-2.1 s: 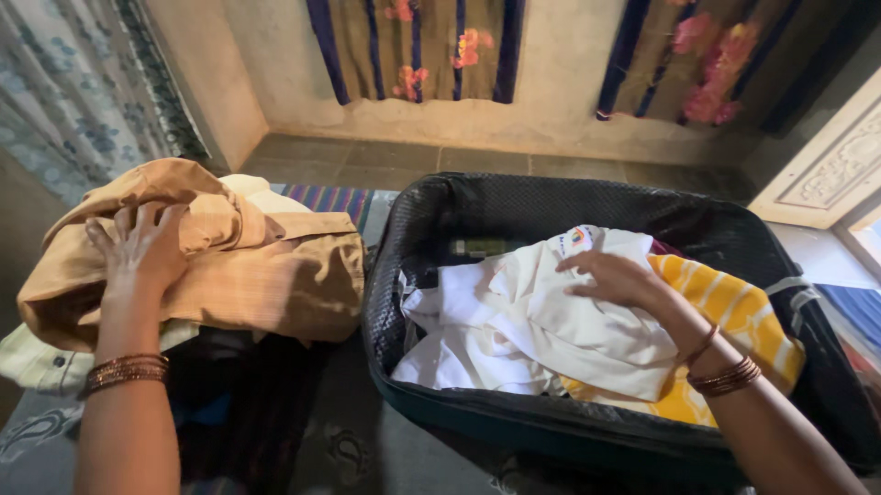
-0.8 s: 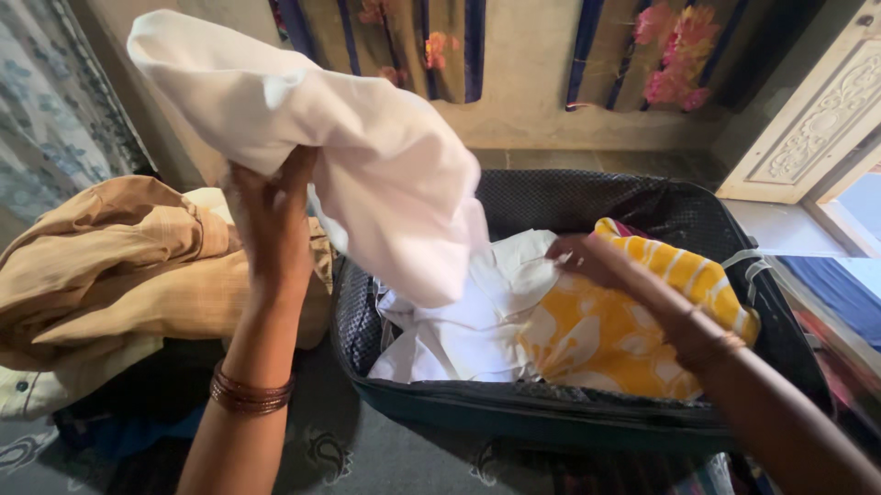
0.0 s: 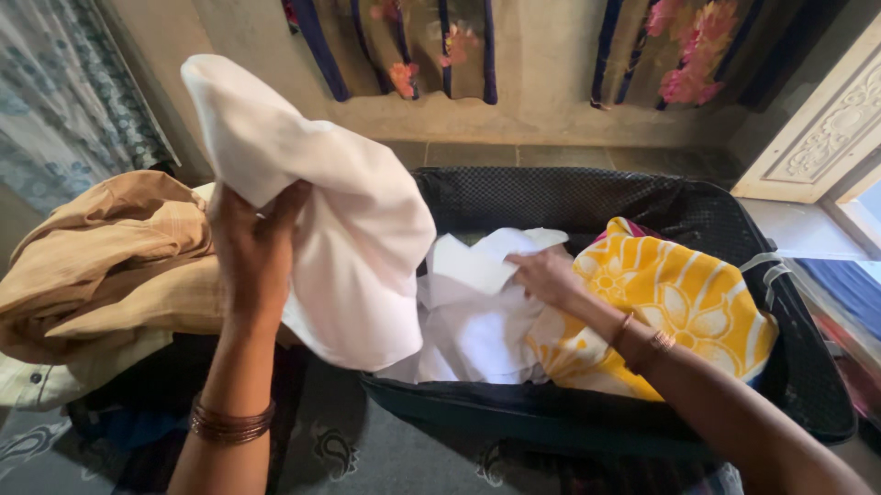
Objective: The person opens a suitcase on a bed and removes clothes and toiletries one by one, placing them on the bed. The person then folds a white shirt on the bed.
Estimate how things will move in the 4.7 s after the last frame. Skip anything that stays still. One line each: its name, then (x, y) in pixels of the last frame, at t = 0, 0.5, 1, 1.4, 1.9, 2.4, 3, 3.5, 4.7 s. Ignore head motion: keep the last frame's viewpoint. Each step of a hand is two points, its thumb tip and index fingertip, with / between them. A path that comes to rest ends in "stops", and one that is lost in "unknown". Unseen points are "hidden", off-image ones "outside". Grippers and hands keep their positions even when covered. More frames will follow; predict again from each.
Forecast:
white T-shirt with red trim and logo: (330, 220) (346, 232) (395, 251) (442, 279) (303, 172) (76, 282) (160, 261) (167, 282) (167, 282)
plain white shirt: (482, 309) (470, 299) (539, 183) (491, 173) (376, 104) (186, 156) (299, 204) (292, 205) (292, 205)
yellow floral towel: (661, 309) (661, 309) (661, 309) (661, 309) (661, 309) (661, 309) (661, 309) (612, 317) (483, 258)
left hand: (305, 183)/(286, 160) (312, 194)/(296, 171) (394, 213)/(387, 168) (465, 233)/(441, 154) (329, 169)/(307, 124) (263, 262)/(276, 246) (291, 273)/(315, 263) (327, 282)/(337, 249) (437, 204)/(422, 179)
right hand: (520, 289)/(514, 278) (476, 347)/(449, 325) (594, 162)/(586, 121) (500, 209)/(491, 150) (480, 184)/(494, 62) (532, 239)/(518, 201) (588, 345)/(566, 305) (598, 285)/(592, 278) (567, 162)/(587, 112)

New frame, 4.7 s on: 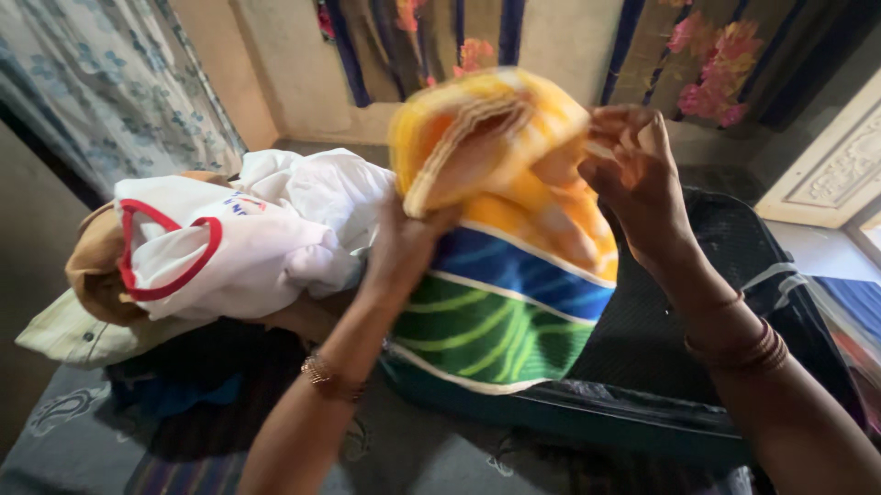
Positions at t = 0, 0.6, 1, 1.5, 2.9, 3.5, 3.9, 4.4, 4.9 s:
yellow floral towel: (502, 227) (48, 284) (97, 387) (101, 401) (96, 411) stops
orange and white tube: (484, 301) (484, 301) (484, 301) (484, 301) (463, 264) (469, 256) (455, 249) (457, 245) (464, 246)
red nail polish bottle: hidden (500, 296) (500, 296) (500, 296) (500, 296) (500, 296) (497, 263) (494, 225) (480, 204)
thin gold cosmetic stick: (454, 305) (454, 305) (454, 305) (454, 305) hidden (489, 220) (484, 213) (476, 202) (466, 189)
left hand: (456, 201)/(443, 177) (32, 290)/(8, 262) (100, 361)/(83, 365) (114, 380)/(67, 363) (475, 246)/(464, 240) (476, 244)/(472, 236) (462, 236)/(454, 225) (466, 237)/(457, 218) (476, 248)/(469, 206)
right hand: (580, 166)/(601, 121) (558, 212)/(556, 190) (539, 260)/(533, 248) (520, 298)/(517, 285) (482, 317)/(469, 308) (489, 252)/(491, 241) (494, 314)/(484, 292) (515, 236)/(510, 227) (486, 218)/(484, 194)

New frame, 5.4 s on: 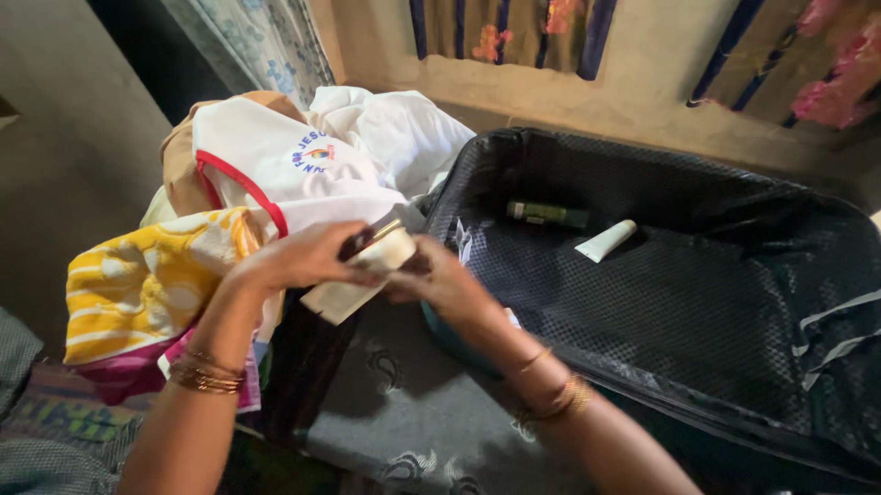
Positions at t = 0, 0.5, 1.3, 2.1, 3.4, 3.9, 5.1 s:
orange and white tube: (355, 279) (327, 356) (326, 348) (332, 320) stops
small white bottle with tan cap: (511, 318) (511, 318) (511, 318) (511, 318) (556, 251) (540, 276) (571, 196)
white cream tube: (606, 241) (606, 241) (606, 241) (606, 241) (606, 241) (606, 241) (603, 263)
left hand: (376, 285)/(365, 253) (329, 356)/(323, 309) (332, 339)/(316, 311) (496, 236)/(495, 220) (549, 241)/(546, 229) (545, 252)/(546, 233) (559, 224)/(546, 213)
right hand: (391, 277)/(391, 251) (353, 338)/(355, 311) (351, 333)/(328, 312) (533, 277)/(528, 254) (571, 269)/(569, 259) (552, 287)/(539, 277) (614, 266)/(595, 253)

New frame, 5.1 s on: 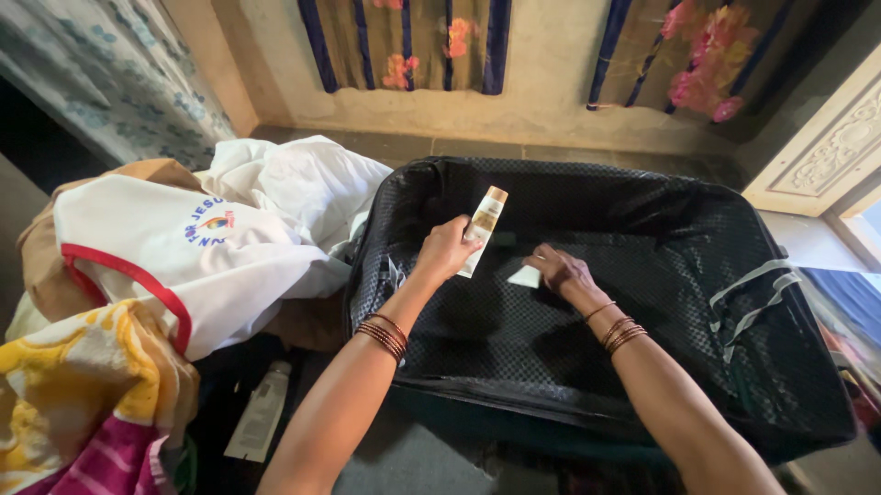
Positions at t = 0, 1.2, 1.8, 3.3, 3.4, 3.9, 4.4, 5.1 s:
small white bottle with tan cap: (487, 213) (387, 188) hidden hidden hidden hidden hidden hidden
white cream tube: (529, 274) (374, 229) (314, 372) (250, 398) stops
green spray can: (472, 234) (472, 234) (472, 234) (472, 234) (472, 234) (467, 233) (480, 237) (526, 269)
left hand: (482, 241)/(468, 233) (362, 274)/(347, 217) (295, 331)/(293, 286) (365, 213)/(367, 215) (363, 214)/(366, 219) (359, 222)/(362, 223) (362, 217)/(367, 220) (508, 304)/(513, 250)
right hand: (542, 270)/(524, 261) (374, 251)/(373, 214) (318, 373)/(323, 362) (517, 299)/(518, 289) (514, 262)/(514, 251) (499, 246)/(503, 219) (509, 242)/(497, 207) (581, 264)/(577, 234)

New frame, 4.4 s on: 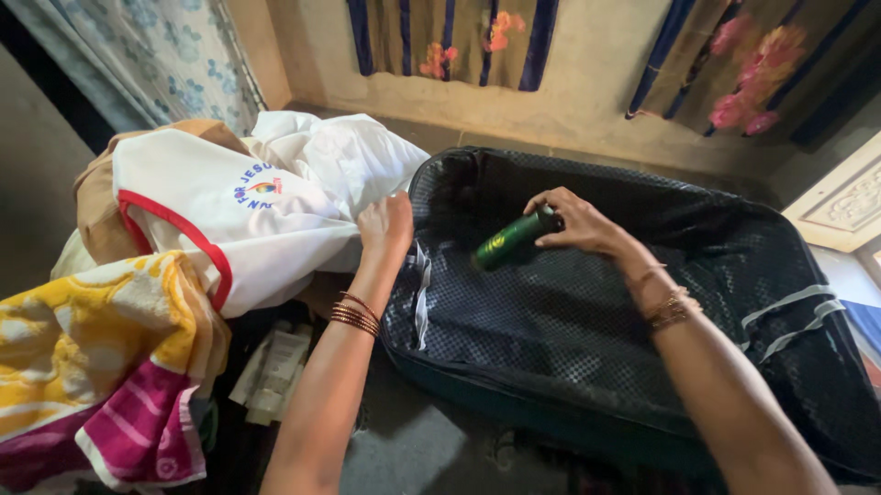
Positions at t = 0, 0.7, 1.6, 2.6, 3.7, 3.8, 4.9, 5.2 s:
green spray can: (515, 239) (581, 279) (456, 236) (310, 311) (236, 320) (234, 312) (305, 388) (324, 409)
teal suitcase with black lining: (617, 305) (617, 305) (601, 316) (615, 303) (615, 303) (615, 303) (615, 303) (620, 318)
left hand: (397, 207)/(401, 210) (546, 310)/(554, 257) (471, 257)/(438, 224) (321, 315)/(303, 275) (261, 327)/(221, 276) (258, 326)/(229, 271) (323, 343)/(308, 318) (375, 289)/(362, 277)
right hand: (541, 247)/(533, 211) (628, 278)/(630, 248) (555, 463)/(541, 443) (541, 423)/(543, 364) (541, 418)/(547, 362) (539, 419)/(546, 361) (537, 417)/(540, 355) (547, 446)/(547, 406)

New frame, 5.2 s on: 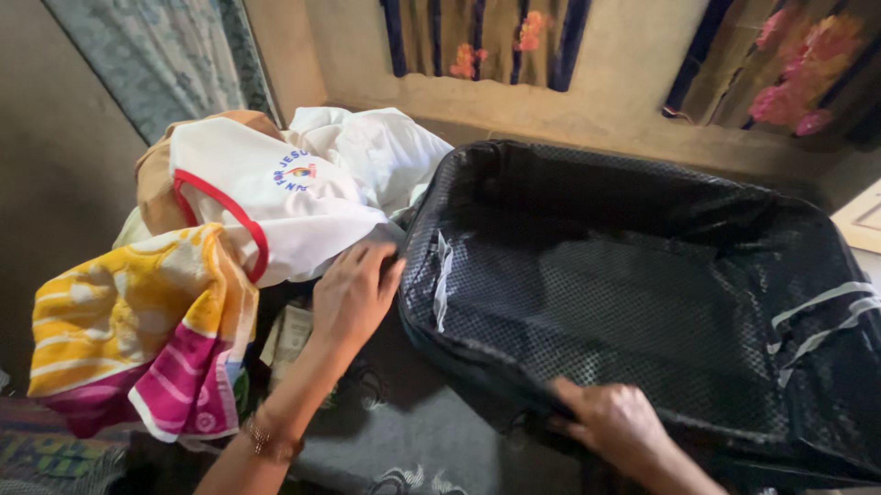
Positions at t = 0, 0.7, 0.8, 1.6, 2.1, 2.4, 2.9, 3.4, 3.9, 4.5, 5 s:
teal suitcase with black lining: (636, 302) (630, 311) (621, 318) (621, 315) (779, 339) (815, 379) (829, 402) (836, 391) outside outside outside
left hand: (398, 268)/(386, 256) (421, 200)/(416, 203) (426, 206)/(416, 204) (411, 240)/(416, 208) (518, 255)/(525, 215) (567, 281)/(569, 239) (596, 310)/(578, 262) (606, 316)/(609, 260) (689, 334)/(689, 266) (805, 395)/(761, 327) (811, 384)/(752, 312)
right hand: (561, 426)/(562, 388) (560, 437)/(558, 388) (670, 390)/(676, 348) (867, 399)/outside outside outside outside outside outside outside outside

